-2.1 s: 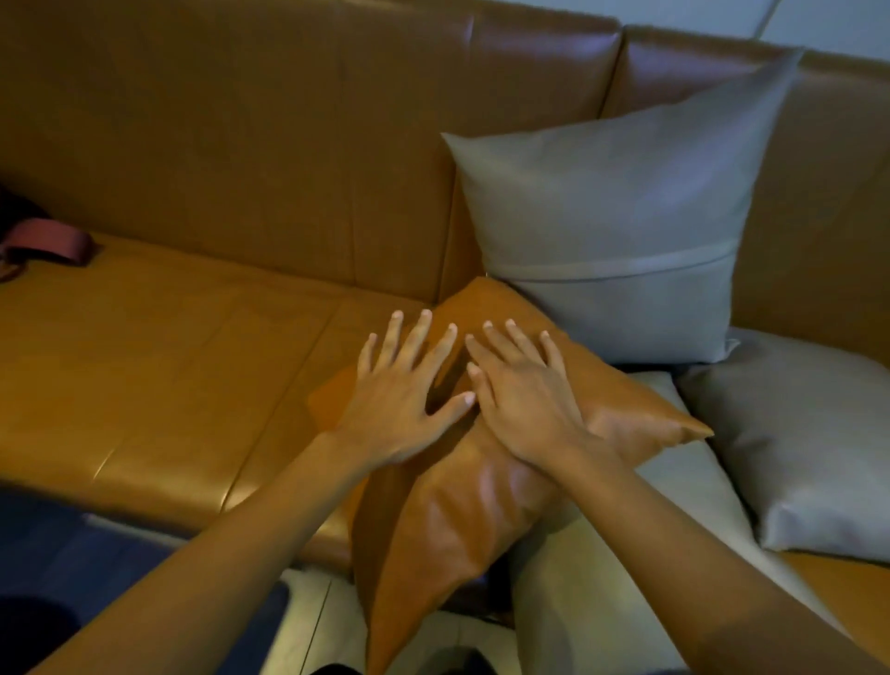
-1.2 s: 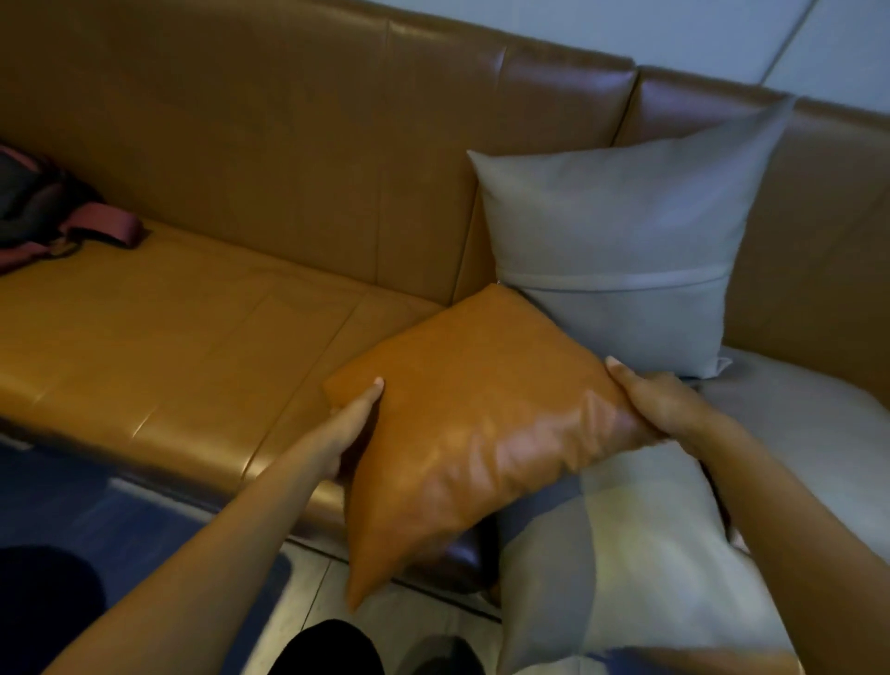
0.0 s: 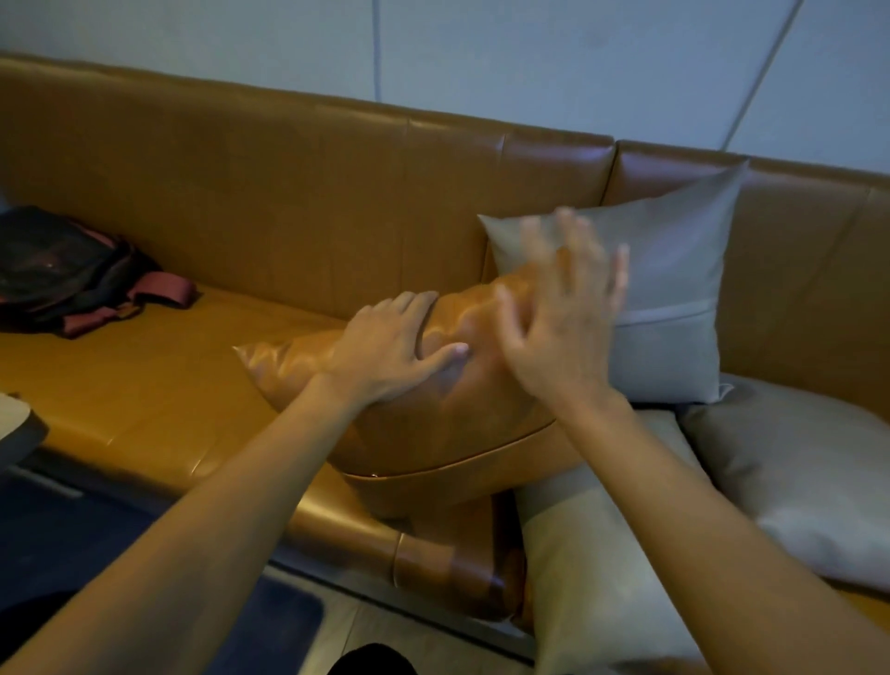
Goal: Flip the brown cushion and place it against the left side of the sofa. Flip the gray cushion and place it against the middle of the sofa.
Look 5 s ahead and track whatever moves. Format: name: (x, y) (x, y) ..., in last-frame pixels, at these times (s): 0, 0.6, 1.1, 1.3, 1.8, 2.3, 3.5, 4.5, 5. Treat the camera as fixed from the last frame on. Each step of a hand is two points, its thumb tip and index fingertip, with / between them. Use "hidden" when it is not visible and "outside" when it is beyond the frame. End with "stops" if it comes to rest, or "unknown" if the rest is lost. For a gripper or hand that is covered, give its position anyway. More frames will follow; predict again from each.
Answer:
brown leather cushion: (438, 397) (446, 385) (448, 385) (447, 382) (471, 301) (409, 348) (371, 292) (360, 271) (355, 275)
left hand: (464, 341)/(435, 294) (340, 345)/(318, 334) (547, 288)/(522, 262) (566, 267)/(544, 247) (374, 137)/(383, 153) (255, 234)/(266, 234) (310, 261)/(280, 251) (340, 261)/(281, 243) (484, 268)/(428, 228)
right hand: (501, 288)/(525, 232) (532, 278)/(539, 250) (574, 363)/(574, 340) (590, 377)/(584, 379) (650, 307)/(610, 324) (543, 284)/(532, 285) (414, 313)/(432, 296) (406, 276)/(445, 267) (498, 264)/(517, 252)

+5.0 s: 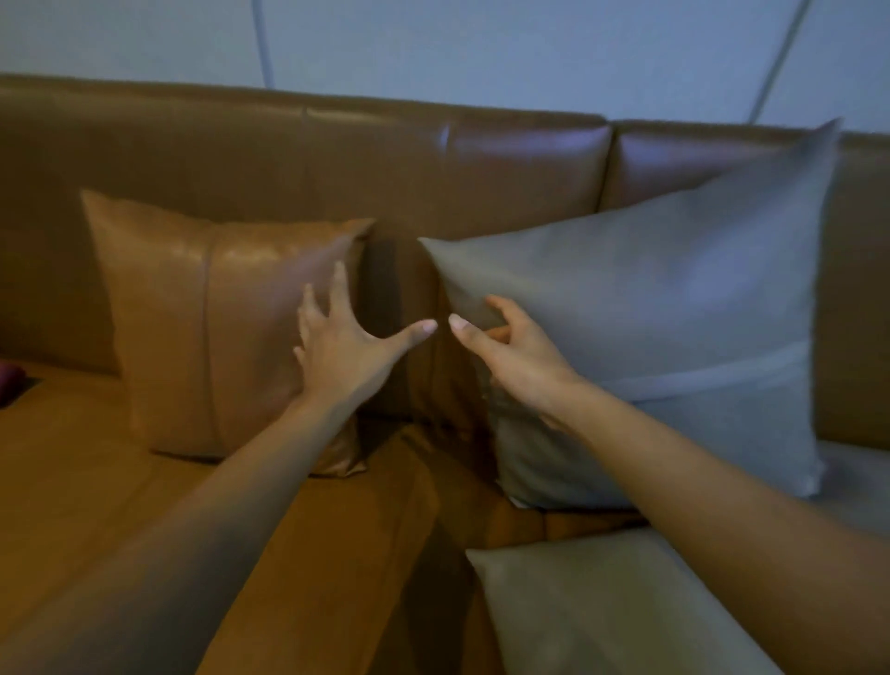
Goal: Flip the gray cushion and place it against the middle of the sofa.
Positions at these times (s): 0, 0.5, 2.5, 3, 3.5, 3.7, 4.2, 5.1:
gray leather cushion: (654, 334) (654, 334) hidden (641, 343) (527, 347) (498, 364) (497, 369) (510, 375)
left hand: (430, 321)/(337, 263) (622, 300)/(585, 239) unknown
right hand: (453, 312)/(484, 289) (661, 298)/(657, 298) unknown

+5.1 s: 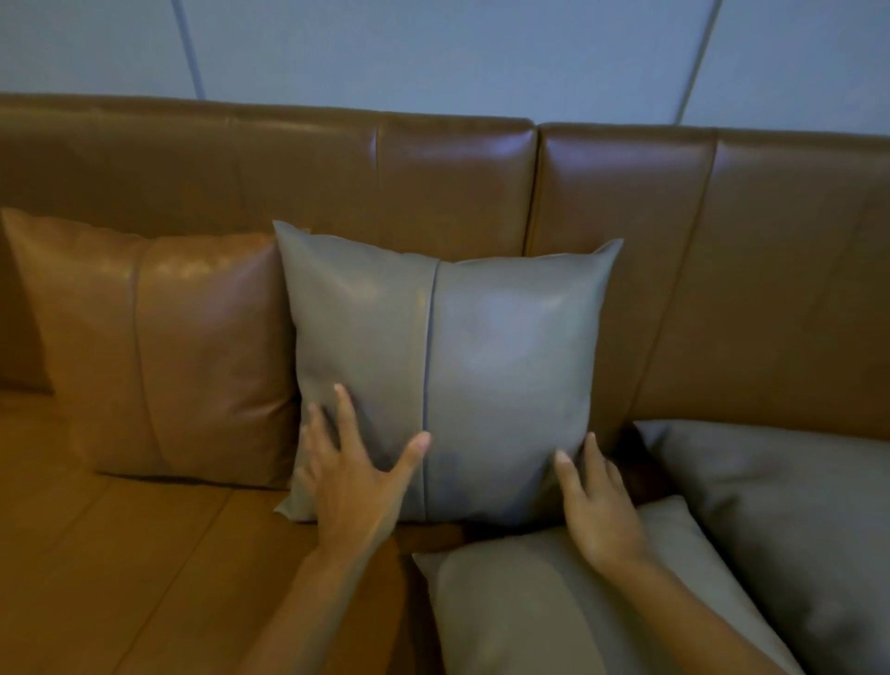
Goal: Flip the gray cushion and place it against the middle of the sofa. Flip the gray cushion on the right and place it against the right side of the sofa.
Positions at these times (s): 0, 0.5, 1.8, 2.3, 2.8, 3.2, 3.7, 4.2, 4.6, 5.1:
gray leather cushion: (442, 379) (443, 313) stops
light gray leather cushion: (570, 605) (570, 605) outside outside outside outside (555, 645) (562, 619) (559, 639) (524, 604)
left hand: (419, 437)/(332, 388) outside/(549, 547) outside/(746, 578) outside/(581, 631) (518, 616)/(509, 634) (584, 595)/(611, 619) (336, 472)/(320, 433) (237, 336)/(298, 399) (782, 562)/(624, 396) (617, 554)/(518, 385)
right hand: (565, 453)/(590, 434) (660, 607)/(673, 547) (839, 653)/(706, 628) outside outside unknown

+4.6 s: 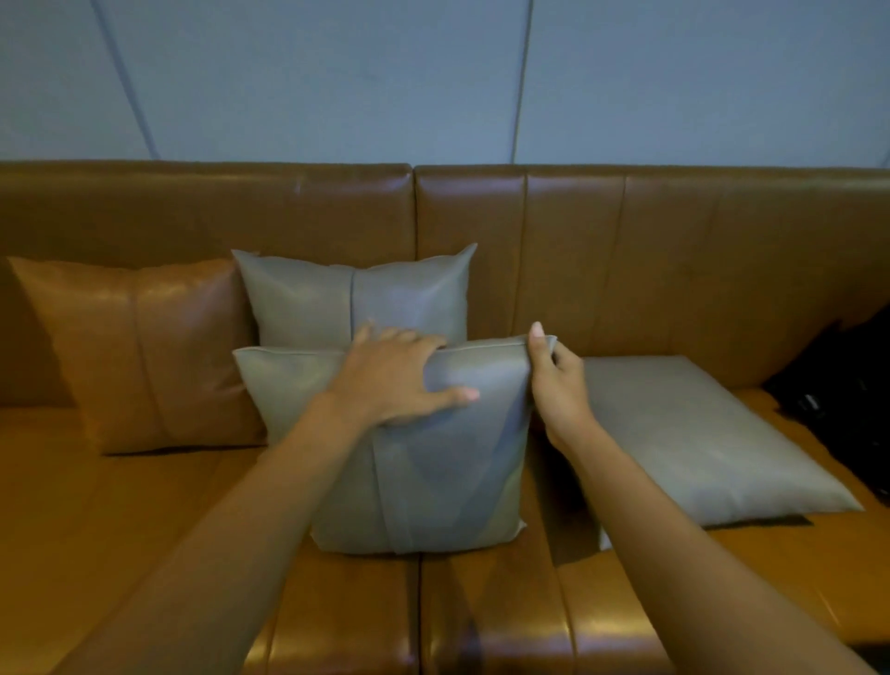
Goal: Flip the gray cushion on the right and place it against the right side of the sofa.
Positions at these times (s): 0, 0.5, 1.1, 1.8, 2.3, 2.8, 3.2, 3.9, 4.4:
light gray leather cushion: (410, 445) (399, 439) (415, 439) (415, 446) (403, 447) (403, 440) (401, 441) (244, 357) (340, 324)
gray leather cushion: (688, 438) (688, 438) (670, 441) (690, 460) (674, 463) (683, 462) (676, 462) (629, 515) (505, 572)
left hand: (474, 387)/(440, 338) (423, 399)/(394, 340) (445, 396)/(415, 340) (454, 401)/(425, 355) (427, 406)/(397, 345) (431, 395)/(404, 347) (422, 396)/(395, 357) (286, 295)/(259, 236) (386, 248)/(343, 211)
right hand: (533, 327)/(520, 368) (557, 351)/(537, 376) (581, 492)/(567, 448) (617, 548)/(617, 514) (454, 470)/(490, 408) (563, 496)/(576, 431) (622, 479)/(620, 427) (528, 525)/(521, 477) (330, 573)/(334, 545)

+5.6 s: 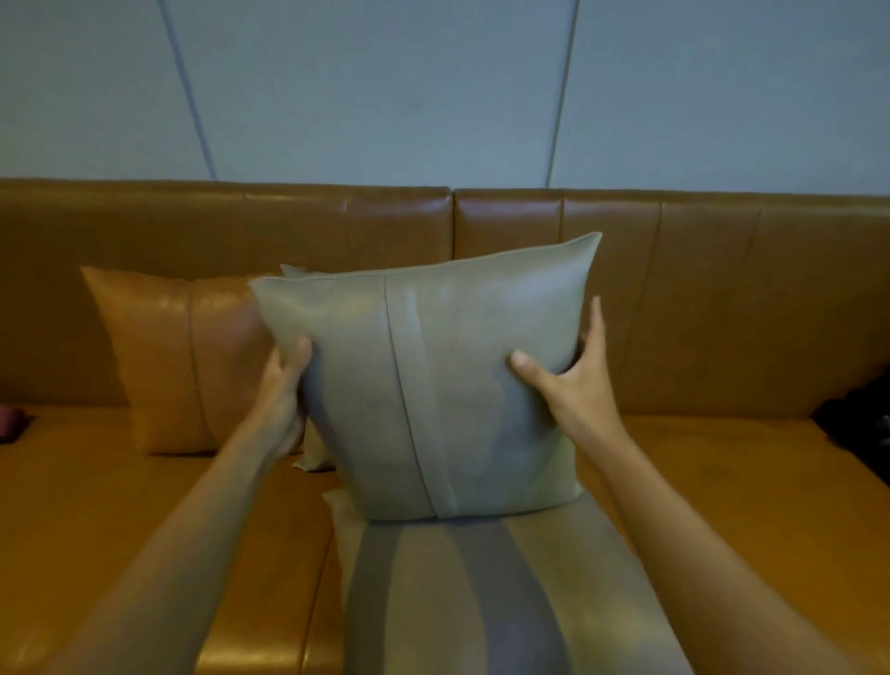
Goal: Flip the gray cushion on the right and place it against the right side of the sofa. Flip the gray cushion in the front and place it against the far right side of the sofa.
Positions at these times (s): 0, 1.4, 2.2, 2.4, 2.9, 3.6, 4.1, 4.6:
light gray leather cushion: (438, 383) (603, 338) (604, 355) (617, 350) (593, 376) stops
gray leather cushion: (501, 592) (501, 592) (501, 592) (501, 592) (480, 601) (477, 606) (491, 611) (493, 608)
left hand: (321, 341)/(316, 327) (562, 413)/(522, 377) (560, 419)/(515, 411) (549, 424)/(510, 409) (474, 492)/(453, 461) (396, 508)/(368, 490) (446, 523)/(424, 489) (478, 547)/(446, 504)
right hand: (507, 359)/(588, 297) (636, 394)/(657, 369) (631, 420)/(665, 415) (575, 438)/(596, 418) (521, 481)/(528, 453) (519, 476)/(533, 457) (504, 508)/(518, 474) (497, 531)/(505, 487)

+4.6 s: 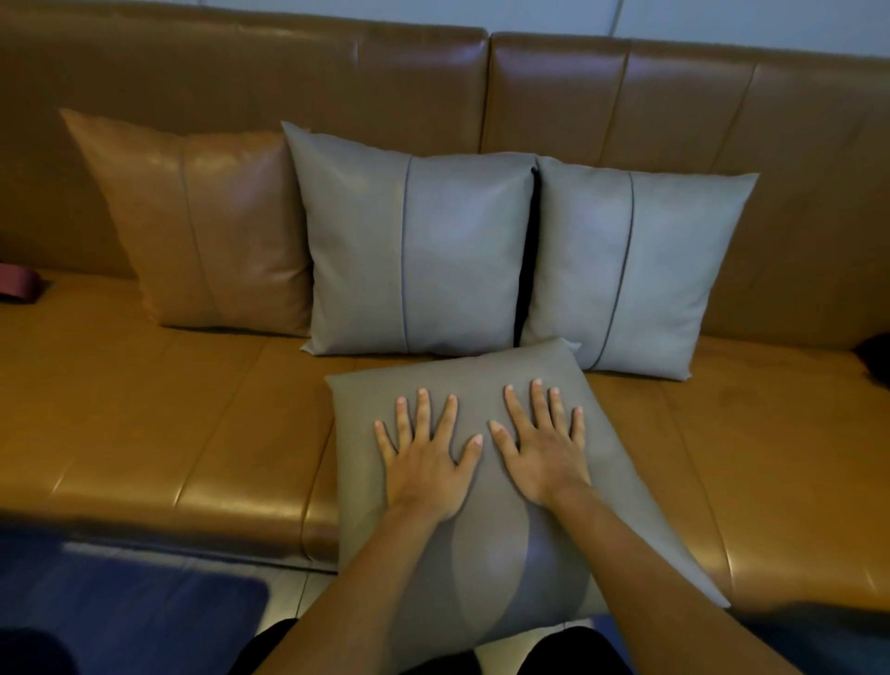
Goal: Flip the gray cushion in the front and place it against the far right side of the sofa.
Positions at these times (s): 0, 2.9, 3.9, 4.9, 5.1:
gray leather cushion: (487, 494) (418, 302) (423, 323) (660, 264) (810, 272)
left hand: (477, 436)/(448, 394) (277, 245)/(280, 236) (271, 242)/(272, 245) (572, 313)/(521, 264) (714, 315)/(667, 280)
right hand: (498, 423)/(512, 384) (598, 303)/(593, 297) (591, 249)/(658, 236) (748, 289)/(790, 277) outside

